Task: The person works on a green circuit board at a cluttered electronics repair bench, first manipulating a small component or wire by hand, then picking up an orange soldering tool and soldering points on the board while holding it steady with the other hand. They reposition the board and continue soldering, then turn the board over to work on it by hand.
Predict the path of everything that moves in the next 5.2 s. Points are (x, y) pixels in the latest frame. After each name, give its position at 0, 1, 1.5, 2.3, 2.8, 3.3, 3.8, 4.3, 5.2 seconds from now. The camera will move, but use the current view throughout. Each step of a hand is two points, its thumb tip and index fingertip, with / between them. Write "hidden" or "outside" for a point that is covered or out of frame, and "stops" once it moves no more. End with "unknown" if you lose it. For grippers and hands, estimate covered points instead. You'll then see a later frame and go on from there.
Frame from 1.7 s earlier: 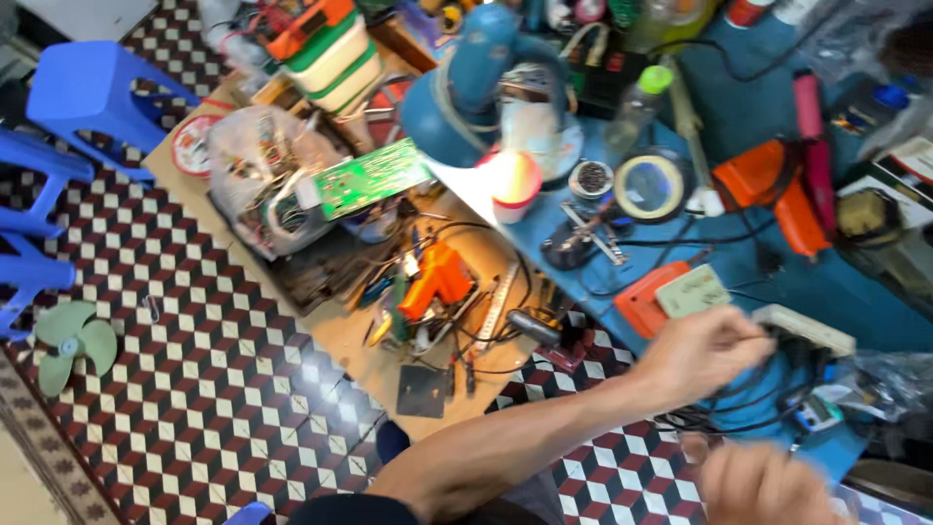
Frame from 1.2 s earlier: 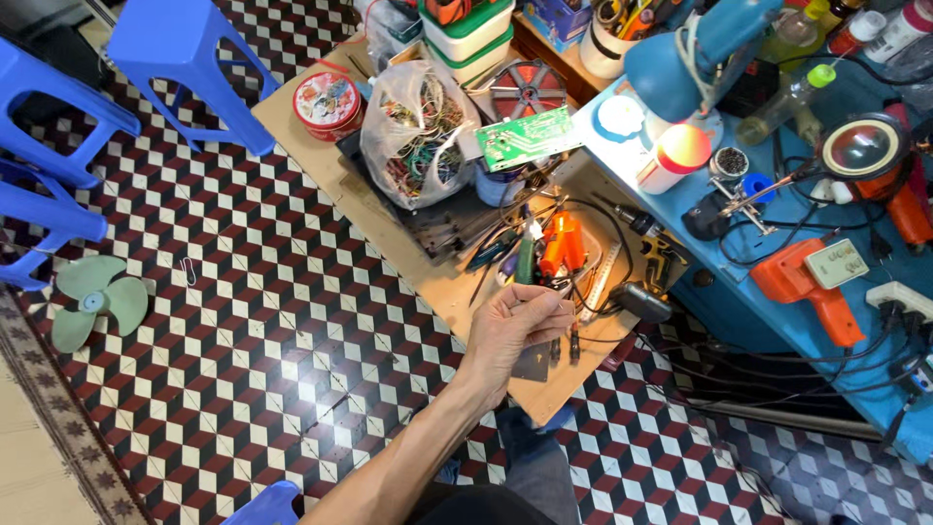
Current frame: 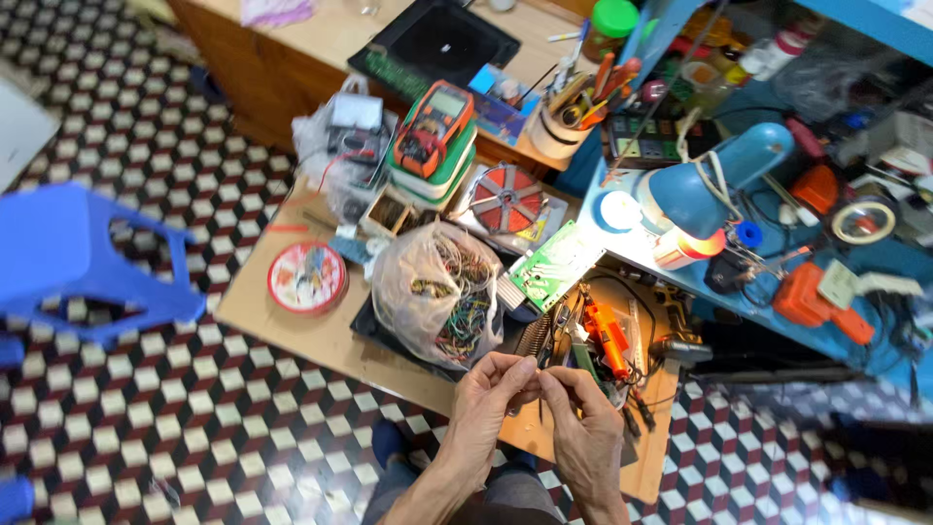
small round tin of flux: hidden hidden hidden hidden (773, 193) (705, 296) (627, 234) stops
short thin piece of wire: (538, 373) (522, 295) (507, 283) (498, 295) (534, 275) (546, 294) (489, 291) hidden hidden
left hand: (527, 363)/(528, 372) (509, 289)/(510, 291) (497, 283)/(496, 284) (491, 295)/(490, 295) (528, 275)/(526, 278) (542, 294)/(541, 298) (485, 290)/(486, 293) (557, 280)/(553, 281) (679, 230)/(703, 234)
right hand: (545, 380)/(543, 373) (647, 346)/(644, 358) (591, 346)/(609, 360) (721, 212)/(732, 204) (757, 180)/(787, 177) (705, 281)/(719, 274) (603, 220)/(635, 219) (629, 277)/(650, 273) (823, 306)/(818, 305)

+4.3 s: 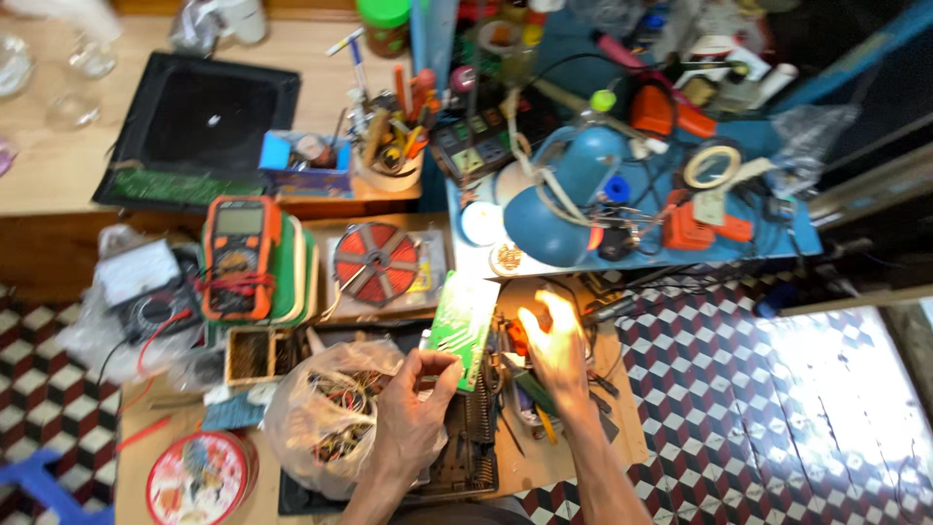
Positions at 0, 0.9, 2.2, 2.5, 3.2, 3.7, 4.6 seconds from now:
blue spool of solder wire: (615, 190) (615, 190) hidden (572, 347) (473, 219) stops
short thin piece of wire: hidden hidden (421, 305) (418, 315) (397, 362) hidden hidden
left hand: (455, 369)/(453, 366) (547, 258)/(570, 255) (418, 313)/(420, 313) (415, 321)/(417, 321) (391, 367)/(395, 364) (450, 256)/(456, 238) (506, 256)/(499, 218)
right hand: (524, 307)/(541, 289) (698, 243)/(693, 240) (761, 245)/(757, 227) (576, 357)/(570, 327) (474, 242)/(505, 216) (489, 236)/(494, 239) (511, 262)/(509, 264)

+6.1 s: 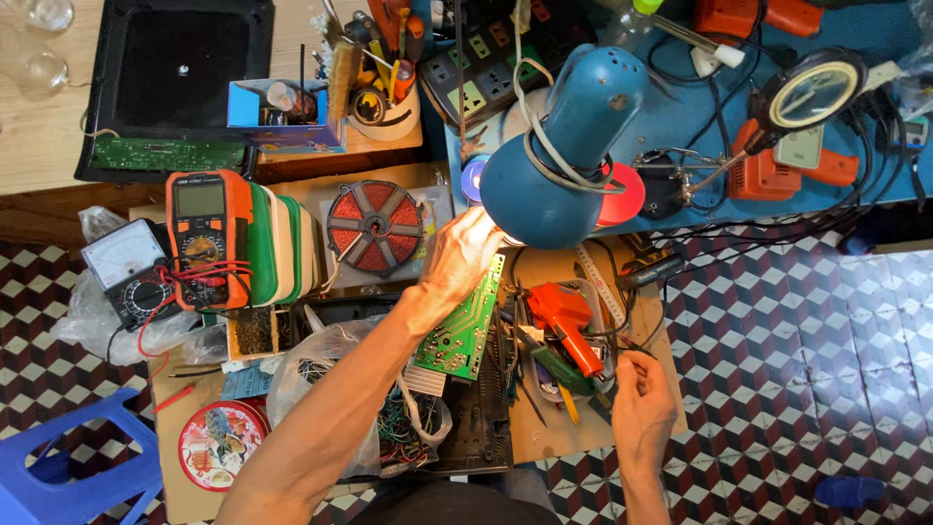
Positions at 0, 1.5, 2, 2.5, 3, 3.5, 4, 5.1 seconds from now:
orange soldering gun: (563, 321) (563, 321) (558, 316) (562, 316) (714, 338) (781, 380) (614, 295) (602, 295)
right hand: (621, 358)/(622, 354) (586, 256)/(577, 259) (544, 336)/(582, 320) (567, 346)/(589, 339) (682, 377)/(687, 372) (695, 375)/(710, 349) (564, 305)/(573, 294) (558, 302)/(560, 295)

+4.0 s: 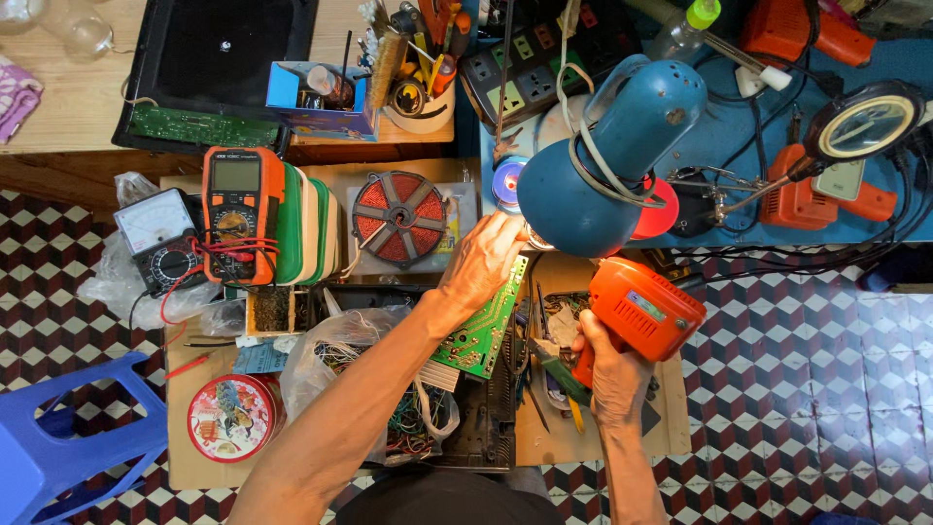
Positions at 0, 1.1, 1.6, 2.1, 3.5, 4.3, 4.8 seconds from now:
orange soldering gun: (639, 314) (625, 312) (625, 313) (620, 312) (628, 314) (647, 333) (650, 327)
left hand: (524, 240)/(523, 232) (518, 242)/(524, 225) (519, 243)/(524, 227) (519, 245)/(523, 229) (524, 246)/(524, 235) (519, 242)/(513, 237) (500, 281)/(500, 267)
right hand: (585, 318)/(596, 308) (579, 314)/(581, 307) (576, 316)/(580, 311) (571, 320)/(581, 315) (579, 318)/(580, 317) (601, 338)/(595, 328) (601, 333)/(599, 322)

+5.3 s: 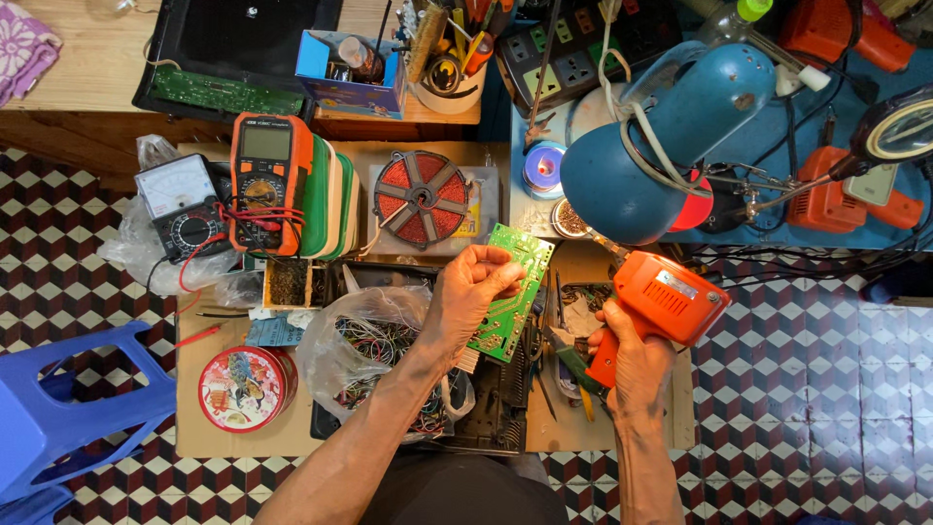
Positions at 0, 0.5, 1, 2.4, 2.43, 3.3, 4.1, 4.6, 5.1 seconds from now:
orange soldering gun: (662, 302) (657, 355) (632, 369) (605, 355) (605, 354) (601, 354) (606, 353) (601, 359) (600, 360)
short thin piece of wire: (526, 268) (502, 266) (482, 268) (502, 253) stops
left hand: (515, 268)/(508, 260) (491, 269)/(497, 261) (464, 274)/(472, 261) (489, 253)/(489, 252) stops
right hand: (612, 309)/(614, 302) (599, 359)/(605, 345) (577, 373)/(587, 355) (557, 359)/(562, 345) (556, 358)/(560, 345) (554, 357)/(553, 347) (564, 356)/(556, 348) (574, 364)/(554, 356) (573, 364)/(554, 358)

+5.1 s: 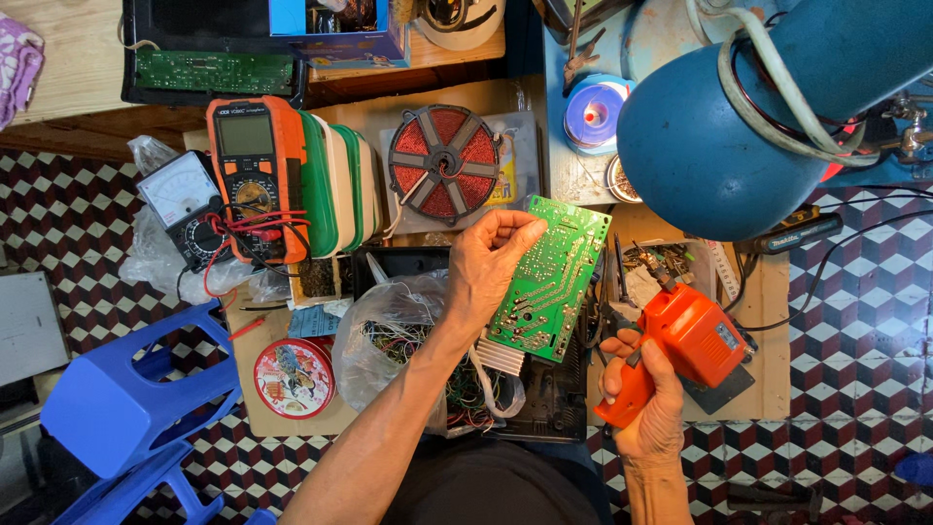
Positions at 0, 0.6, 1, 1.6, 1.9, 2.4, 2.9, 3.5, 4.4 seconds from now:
right hand: (650, 346)/(623, 335) (651, 345)/(622, 335) (648, 345)/(622, 334) (638, 346)/(614, 335) (636, 347)/(613, 337) (634, 350)/(613, 339) (629, 352)/(609, 342) stops

